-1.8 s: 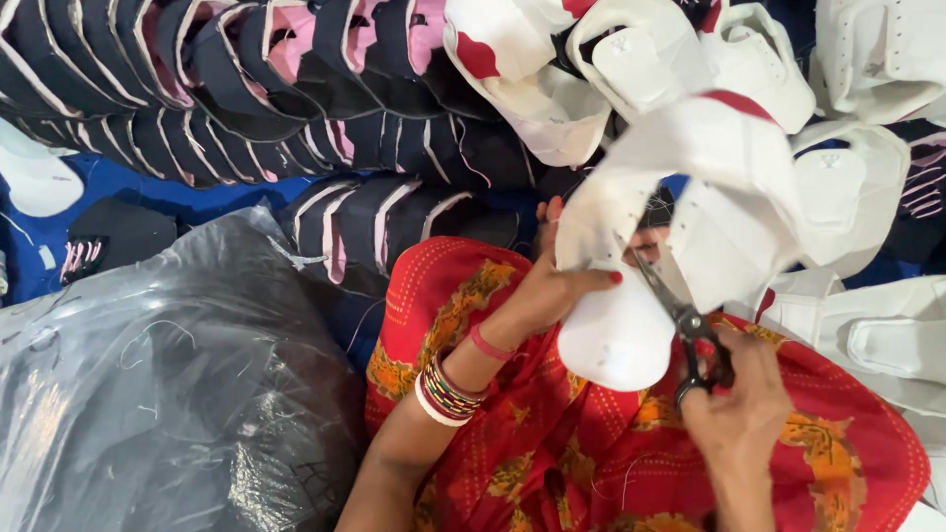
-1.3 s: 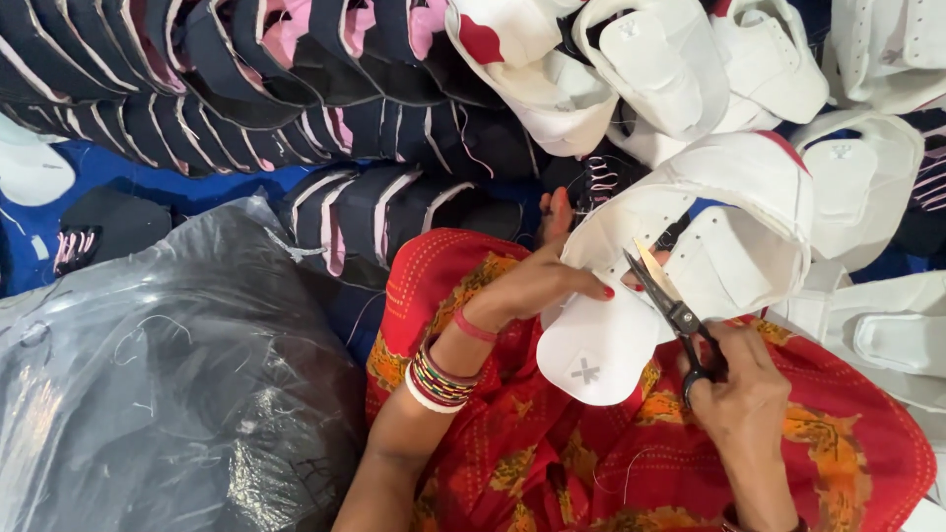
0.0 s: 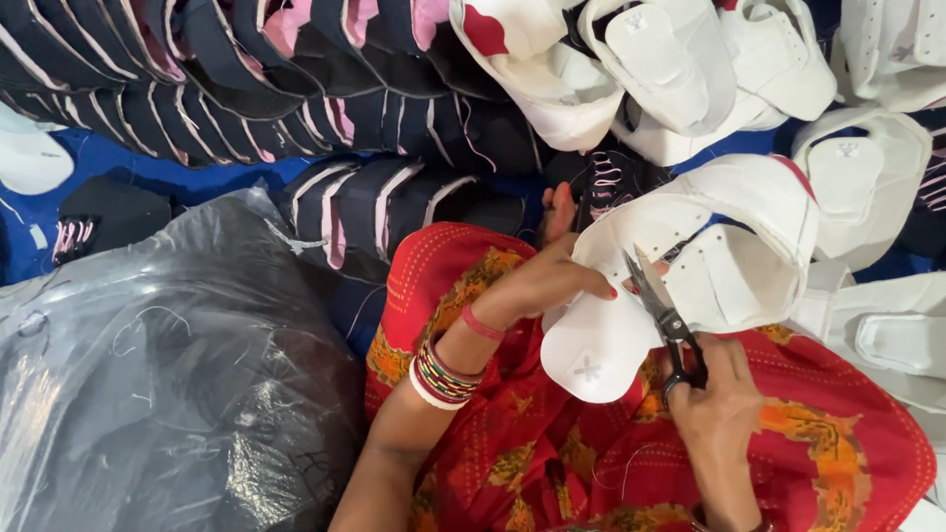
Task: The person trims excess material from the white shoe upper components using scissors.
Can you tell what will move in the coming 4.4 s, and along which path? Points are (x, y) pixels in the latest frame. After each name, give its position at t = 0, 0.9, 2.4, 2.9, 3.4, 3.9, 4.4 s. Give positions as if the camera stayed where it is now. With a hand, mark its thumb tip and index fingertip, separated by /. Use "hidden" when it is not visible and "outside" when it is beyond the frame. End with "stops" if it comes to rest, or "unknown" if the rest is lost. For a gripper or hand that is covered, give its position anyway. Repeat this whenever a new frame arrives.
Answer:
black-handled scissors: (670, 322) (889, 306) (594, 91) (723, 159) (742, 324) (695, 315) (702, 311)
white shoe upper with red heel patch: (680, 266) (740, 263) hidden hidden hidden hidden hidden
white shoe upper with red heel patch: (559, 98) (559, 98) (537, 91) (593, 155) (599, 189) (622, 201) (627, 200)
left hand: (609, 288)/(609, 258) (580, 215)/(590, 202) (557, 217)/(559, 194) (613, 264)/(601, 225) (583, 247)/(593, 210) (612, 265)/(614, 239) (615, 270)/(616, 242)
right hand: (678, 358)/(699, 337) (794, 315)/(840, 291) (580, 135)/(606, 94) (667, 155)/(697, 151) (697, 337)/(772, 311) (669, 333)/(731, 303) (680, 330)/(734, 298)

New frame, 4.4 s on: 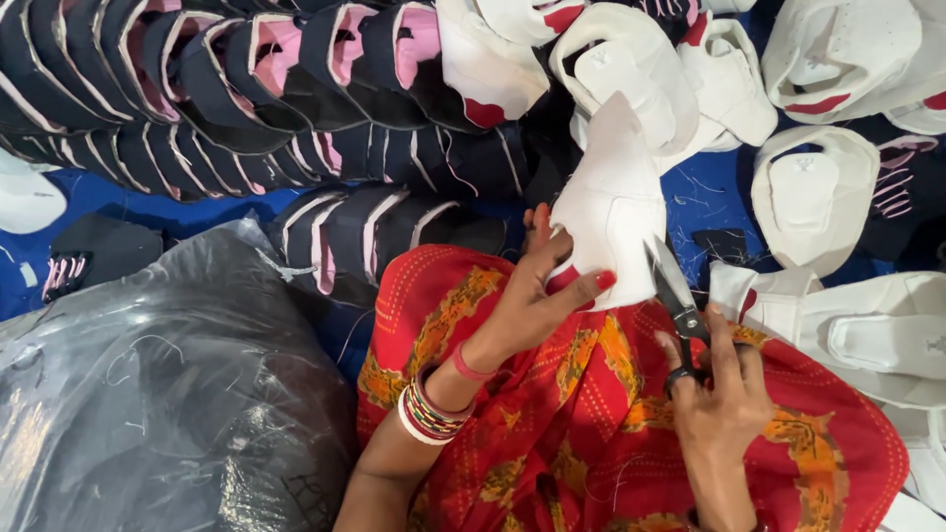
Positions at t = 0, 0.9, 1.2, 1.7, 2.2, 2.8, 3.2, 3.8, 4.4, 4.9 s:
black-handled scissors: (687, 321) (831, 292) (821, 297) (799, 299) (777, 290) (762, 298) (739, 318) (682, 363) (684, 283) (655, 239)
white shoe upper with red heel patch: (609, 219) (688, 238) (684, 250) (687, 252) (659, 281) (659, 249) (633, 214) (630, 209) (635, 249) (547, 165)
left hand: (602, 284)/(603, 257) (585, 267)/(568, 181) (590, 286)/(601, 234) (593, 287)/(607, 231) (579, 285)/(595, 291) (569, 254)/(627, 235) (552, 247)/(605, 204) (523, 225)/(594, 202) (568, 251)/(599, 260) (564, 246)/(527, 173)
right hand: (668, 339)/(717, 308) (755, 317)/(764, 292) (750, 313)/(767, 299) (736, 313)/(754, 299) (743, 307)/(737, 286) (680, 311)/(723, 284) (684, 340)/(721, 311) (642, 387)/(664, 361) (653, 277)/(688, 242) (615, 269)/(646, 250)

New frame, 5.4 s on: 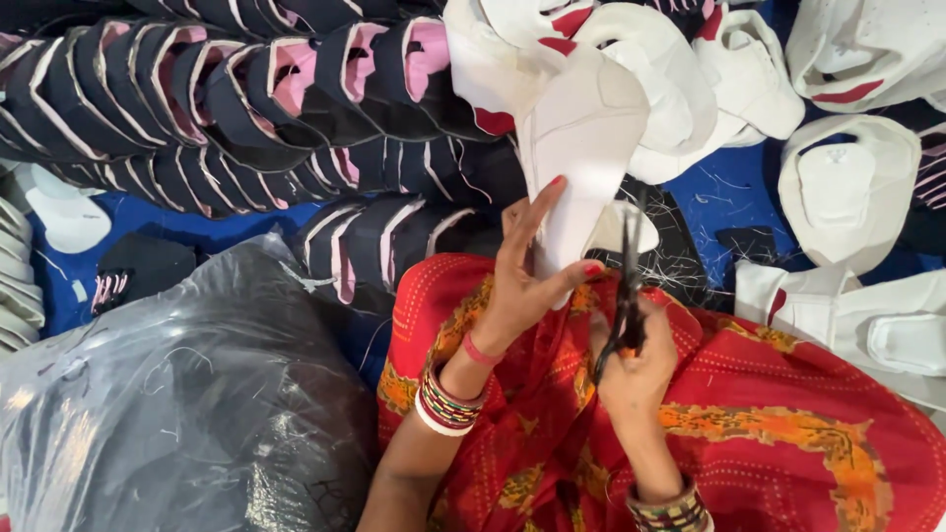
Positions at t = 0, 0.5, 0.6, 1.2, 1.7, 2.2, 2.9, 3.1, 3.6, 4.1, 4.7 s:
black-handled scissors: (627, 296) (632, 338) (616, 362) (628, 329) (647, 294) (699, 307) (773, 226) (794, 197) (789, 174) (816, 219) (734, 282)
white shoe upper with red heel patch: (582, 163) (595, 169) (593, 164) (605, 165) (615, 170) (598, 187) (613, 200) (619, 203) (616, 209) (558, 207) (612, 226)
left hand: (598, 271)/(560, 185) (581, 268)/(562, 190) (575, 265)/(561, 189) (599, 283)/(583, 204) (599, 285)/(586, 202) (519, 244)/(537, 167) (535, 243)/(550, 174) (542, 249)/(554, 179) (563, 256)/(571, 182) (482, 225)/(537, 198) (565, 253)/(571, 227)
right hand: (594, 320)/(621, 303) (602, 383)/(600, 378) (605, 426)/(586, 413) (612, 396)/(592, 382) (623, 318)/(656, 308) (651, 331)/(672, 322) (822, 248)/(830, 233) (859, 226)/(864, 208) (888, 197)/(859, 159) (758, 262)/(766, 245) (660, 296)/(700, 282)

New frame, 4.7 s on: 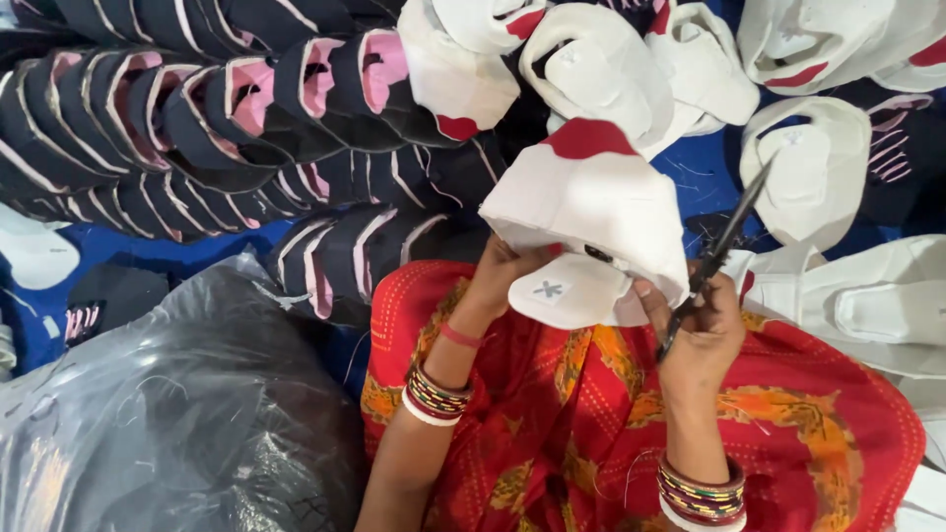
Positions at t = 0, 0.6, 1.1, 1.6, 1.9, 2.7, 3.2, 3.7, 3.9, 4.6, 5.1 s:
black-handled scissors: (709, 266) (741, 221) (764, 190) (685, 97) (728, 217) (673, 312) (674, 319) (696, 301) (691, 316) (751, 270) (695, 314)
white shoe upper with red heel patch: (588, 222) (826, 272) hidden hidden hidden hidden hidden hidden hidden hidden hidden
white shoe upper with red heel patch: (596, 74) (596, 74) (596, 74) (591, 60) (599, 166) (562, 253) (570, 269) (572, 267) (571, 269) (620, 253) (605, 269)
left hand: (547, 252)/(550, 227) (546, 245)/(563, 226) (541, 232)/(555, 220) (533, 230)/(546, 218) (529, 233)/(526, 190) (505, 248)/(519, 208) (512, 252)/(531, 221) (512, 253)/(533, 221) (512, 252)/(531, 218) (527, 237)/(498, 201) (600, 275)/(598, 235)
right hand: (641, 286)/(678, 269) (859, 314)/(893, 293) (744, 175)/(785, 158) (649, 108)/(676, 97) (668, 241)/(694, 241) (653, 342)/(687, 322) (705, 354)/(702, 315) (694, 328)/(711, 302) (703, 352)/(711, 313) (660, 285)/(695, 282) (693, 345)/(724, 309)

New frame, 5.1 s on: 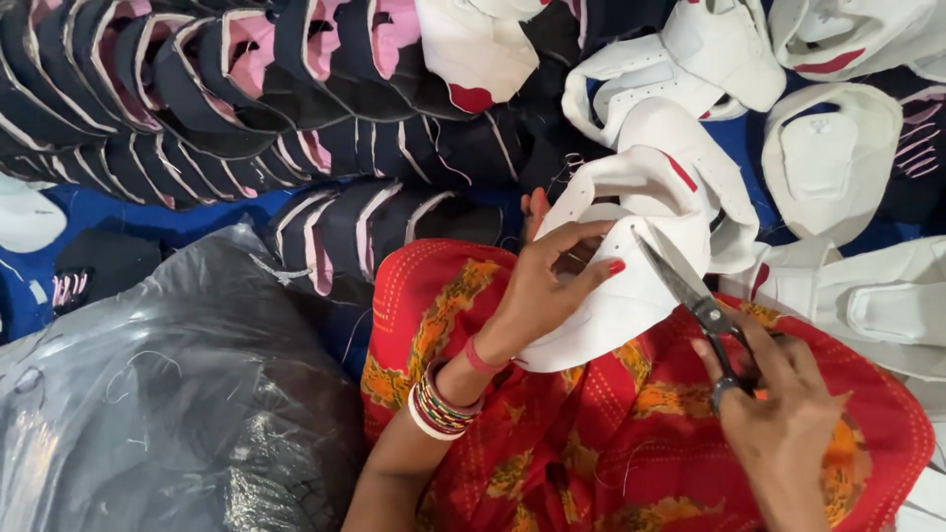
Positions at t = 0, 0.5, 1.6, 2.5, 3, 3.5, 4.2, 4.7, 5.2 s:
black-handled scissors: (709, 313) (716, 317) (724, 316) (716, 230) (814, 218) (694, 347) (585, 310) (587, 308) (585, 294)
white shoe upper with red heel patch: (621, 263) (616, 272) (619, 272) (603, 266) (664, 228) (620, 205) (625, 204) (633, 201) (644, 202)
left hand: (613, 268)/(613, 225) (617, 276)/(623, 231) (621, 284)/(630, 240) (547, 226)/(581, 219) (585, 292)/(594, 180) (520, 239)/(591, 201) (546, 256)/(587, 213) (547, 267)/(583, 234) (547, 259)/(587, 206)
right hand: (705, 346)/(741, 310) (711, 349)/(745, 312) (727, 349)/(756, 309) (656, 264)/(697, 243) (714, 223)/(773, 225) (629, 353)/(657, 341) (571, 353)/(578, 333) (571, 350)/(580, 333) (569, 338)/(580, 314)

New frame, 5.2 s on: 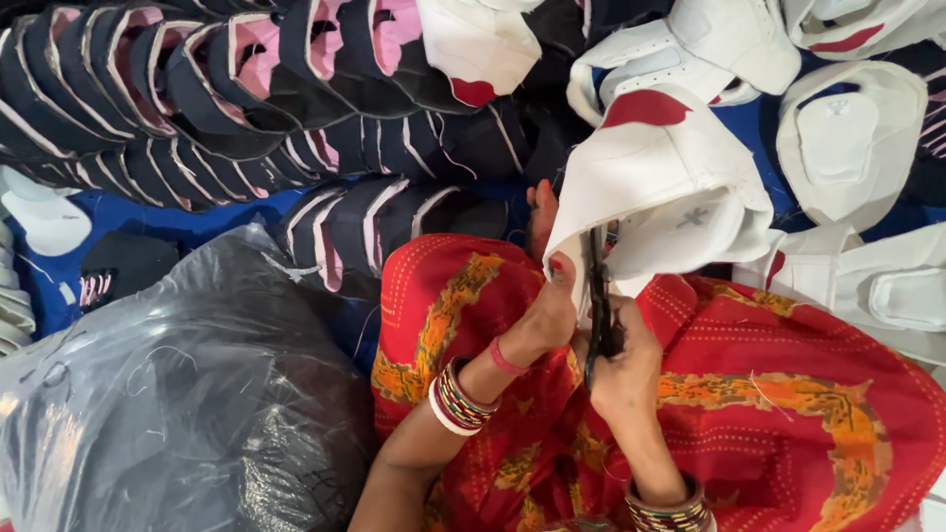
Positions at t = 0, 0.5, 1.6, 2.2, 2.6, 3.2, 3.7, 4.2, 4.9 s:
black-handled scissors: (597, 288) (605, 277) hidden (792, 211) (764, 323) (782, 252) (760, 251) (698, 300) (697, 299)
white shoe upper with red heel patch: (713, 148) (713, 148) (713, 148) (701, 169) (597, 313) (660, 305) (646, 295) (606, 257) (617, 266)
left hand: (555, 253)/(597, 199) (562, 255)/(611, 223) (556, 211)/(580, 206) (587, 241)/(599, 221) (485, 169)/(581, 190) (614, 239)/(630, 211) (618, 260)/(632, 238) (575, 221)/(590, 202) (586, 233)/(594, 206)
right hand: (581, 333)/(592, 308) (589, 314)/(597, 299) outside (723, 217)/(758, 216) (700, 344)/(714, 325) (706, 286)/(734, 279) (694, 264)/(741, 225) (690, 326)/(732, 293) (686, 329)/(714, 297)

